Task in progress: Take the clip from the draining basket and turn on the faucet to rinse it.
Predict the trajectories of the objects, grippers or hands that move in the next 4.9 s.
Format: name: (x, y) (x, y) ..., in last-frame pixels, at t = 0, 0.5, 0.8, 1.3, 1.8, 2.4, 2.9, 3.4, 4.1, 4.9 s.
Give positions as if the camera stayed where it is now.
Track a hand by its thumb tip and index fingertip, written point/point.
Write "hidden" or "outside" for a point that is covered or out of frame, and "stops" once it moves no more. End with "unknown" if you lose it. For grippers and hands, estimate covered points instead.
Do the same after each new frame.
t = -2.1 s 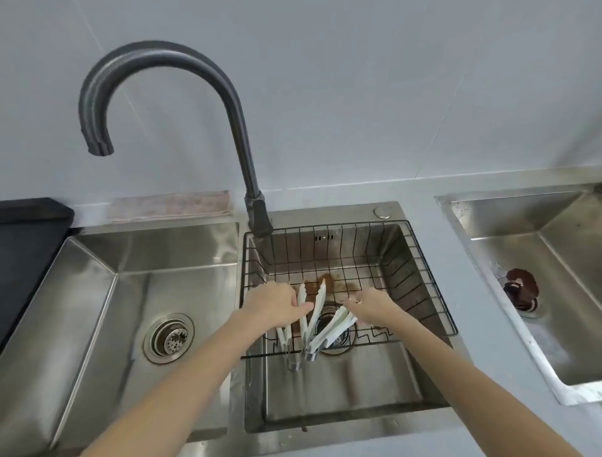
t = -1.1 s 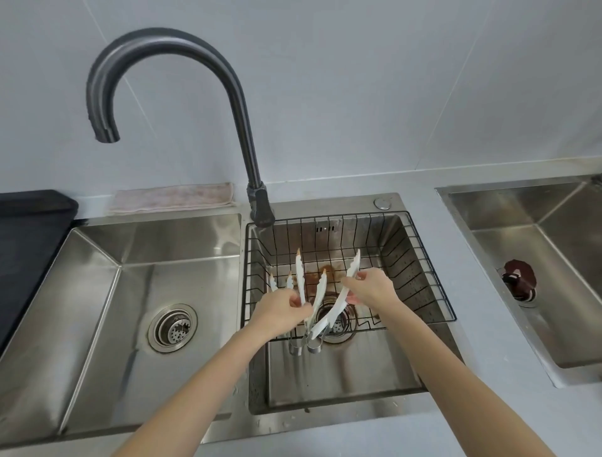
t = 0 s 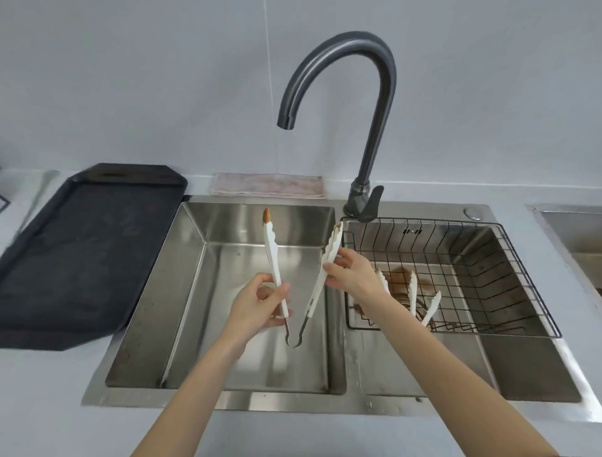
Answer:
white kitchen tongs: (298, 275) (267, 247) (264, 248) (264, 260) (267, 262) (246, 259) (243, 267) (259, 265) (299, 257) (291, 264)
left hand: (288, 281)/(284, 284) (260, 257)/(256, 253) (258, 259)/(253, 255) (258, 271)/(255, 267) (260, 273)/(256, 268) (242, 266)/(235, 259) (234, 271)/(231, 266) (249, 278)/(255, 276) (298, 276)/(309, 279) (288, 238)/(298, 241)
right hand: (323, 265)/(326, 250) (363, 206)/(384, 197) (367, 189)/(374, 193) (370, 197)/(374, 202) (373, 203)/(388, 199) (280, 235)/(269, 240) (269, 233)/(264, 234) (284, 210)/(282, 219) (305, 221)/(299, 227) (296, 270)/(283, 278)

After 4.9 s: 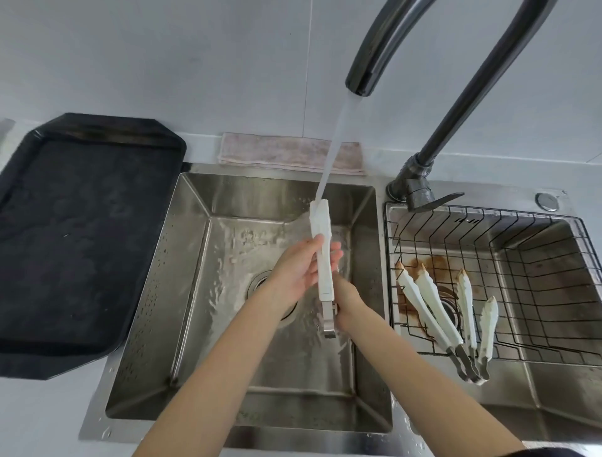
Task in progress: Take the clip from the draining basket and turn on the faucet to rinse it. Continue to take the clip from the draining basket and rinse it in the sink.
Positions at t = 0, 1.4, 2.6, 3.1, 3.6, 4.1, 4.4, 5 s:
white kitchen tongs: (325, 266) (300, 257) (304, 303) stops
white kitchen tongs: (465, 322) (465, 322) (465, 322) (465, 322) (465, 322) (461, 325) (469, 324) (388, 312)
left hand: (324, 236)/(334, 238) (281, 245)/(288, 241) (295, 280)/(291, 276) (343, 275)/(339, 247) (456, 296)/(440, 280) (464, 317)/(433, 318) (465, 319)/(455, 328) (369, 304)/(366, 304)
right hand: (327, 267)/(310, 276) (313, 216)/(314, 214) (324, 277)/(337, 271) (385, 272)/(379, 247) (491, 303)/(484, 286) (487, 320)/(491, 308) (493, 310)/(509, 289) (415, 290)/(439, 246)

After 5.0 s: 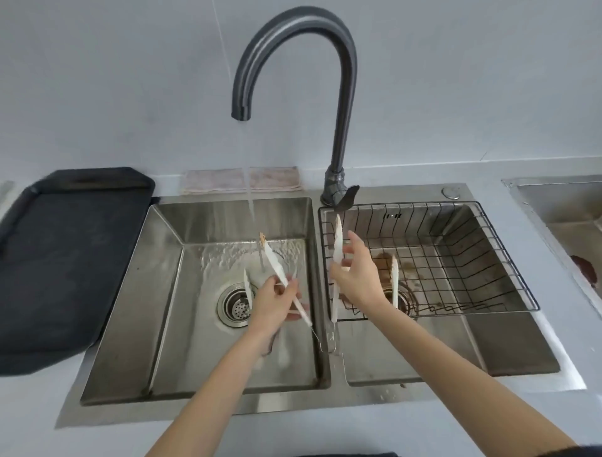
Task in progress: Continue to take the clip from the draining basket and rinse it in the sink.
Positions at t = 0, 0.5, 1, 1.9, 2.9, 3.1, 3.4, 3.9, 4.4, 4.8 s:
white kitchen tongs: (313, 283) (247, 283) (239, 266) (242, 278) (277, 261) (279, 260) (276, 267) (287, 268) (279, 263) (250, 245)
left hand: (297, 278)/(297, 280) (231, 271)/(225, 272) (225, 256)/(221, 252) (223, 279)/(232, 282) (266, 259)/(276, 264) (254, 250)/(266, 258) (252, 240)/(259, 243) (264, 211)/(277, 221) (260, 200)/(260, 195) (203, 183)/(225, 184)
right hand: (330, 261)/(348, 227) (266, 266)/(265, 249) (261, 231)/(251, 242) (257, 215)/(245, 228) (277, 211)/(273, 214) (294, 220)/(287, 226) (299, 244)/(283, 255) (294, 262)/(278, 268) (298, 240)/(280, 246) (256, 215)/(264, 208)

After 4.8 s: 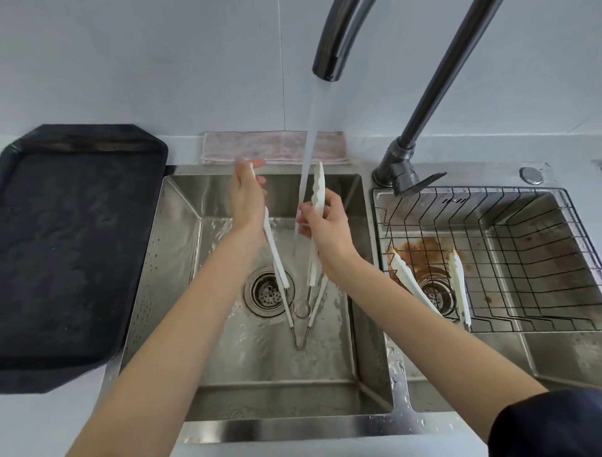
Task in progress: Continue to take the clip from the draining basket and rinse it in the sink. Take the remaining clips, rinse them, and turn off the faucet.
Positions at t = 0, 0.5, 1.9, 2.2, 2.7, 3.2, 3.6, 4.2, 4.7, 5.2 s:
white kitchen tongs: (293, 237) (294, 273) (299, 318) (299, 323) stops
white kitchen tongs: (440, 294) (440, 294) (440, 294) (440, 294) (440, 294) (438, 296) (440, 294) (403, 288) (332, 290) (295, 277)
left hand: (239, 160)/(265, 161) (270, 267)/(260, 249) (286, 289)/(279, 273) (311, 281)/(299, 250) (416, 277)/(402, 249) (443, 300)/(422, 280) (445, 303)/(425, 275) (403, 289)/(372, 273) (307, 289)/(306, 296) (275, 279)/(282, 284)
right hand: (305, 204)/(311, 192) (307, 240)/(312, 232) (311, 278)/(331, 265) (324, 267)/(337, 244) (453, 265)/(455, 238) (464, 290)/(467, 270) (459, 289)/(463, 266) (427, 288)/(443, 243) (355, 263)/(351, 249) (308, 222)/(302, 226)

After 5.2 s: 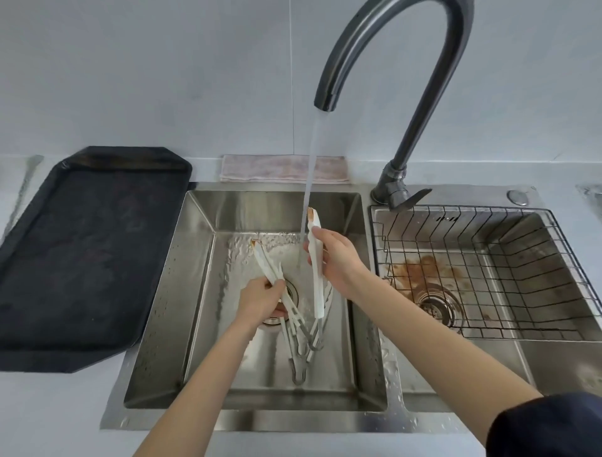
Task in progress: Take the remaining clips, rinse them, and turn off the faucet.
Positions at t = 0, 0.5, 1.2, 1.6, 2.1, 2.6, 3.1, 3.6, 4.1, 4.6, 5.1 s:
white kitchen tongs: (298, 280) (286, 269) (284, 265) (312, 268) (322, 270) (344, 250) (336, 249) (331, 248) (320, 238) (300, 243) (303, 309)
left hand: (280, 280)/(286, 287) (269, 268)/(272, 274) (269, 253)/(264, 252) (298, 229)/(303, 230) (303, 216)/(308, 216) (305, 221)/(314, 217) (307, 201)/(314, 205) (315, 194)/(320, 198) (299, 214)/(293, 186) (278, 234)/(268, 214) (283, 300)/(283, 278)
right hand: (311, 229)/(306, 234) (298, 217)/(292, 218) (309, 208)/(297, 215) (321, 242)/(314, 240) (341, 237)/(335, 237) (333, 177)/(342, 174) (334, 187)/(339, 189) (330, 199)/(333, 211) (310, 195)/(310, 198) (308, 184)/(305, 193) (330, 259)/(328, 270)

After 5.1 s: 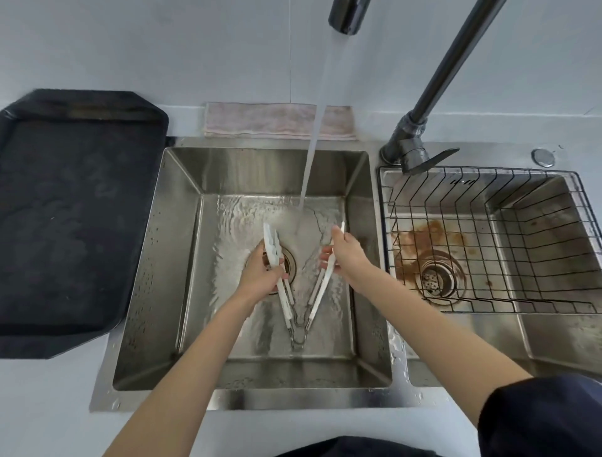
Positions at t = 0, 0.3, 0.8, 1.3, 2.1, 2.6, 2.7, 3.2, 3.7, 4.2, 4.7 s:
white kitchen tongs: (301, 283) (301, 283) (301, 283) (301, 283) (305, 266) (291, 255) (289, 243) (283, 199) (283, 206) (279, 207) (314, 205)
white kitchen tongs: (300, 301) (300, 301) (300, 301) (300, 301) (304, 282) (292, 270) (291, 258) (282, 214) (283, 222) (279, 222) (308, 219)
white kitchen tongs: (302, 281) (302, 307) (300, 296) (298, 290) (299, 294) (289, 289) (289, 276) (287, 244) (287, 255) (287, 258) (301, 233)
left hand: (281, 273)/(280, 248) (285, 291)/(278, 278) (280, 284)/(279, 269) (278, 272)/(278, 263) (292, 269)/(279, 266) (277, 263)/(265, 257) (275, 254)/(268, 250) (272, 205)/(269, 195) (272, 214)/(269, 206) (266, 209)/(266, 205) (313, 195)/(305, 186)
right hand: (332, 227)/(329, 238) (334, 256)/(332, 272) (328, 249)/(325, 258) (325, 247)/(329, 254) (305, 262)/(331, 253) (299, 249)/(307, 243) (298, 239)/(303, 233) (287, 185)/(296, 188) (288, 189)/(291, 196) (291, 150)/(296, 148) (321, 198)/(319, 203)

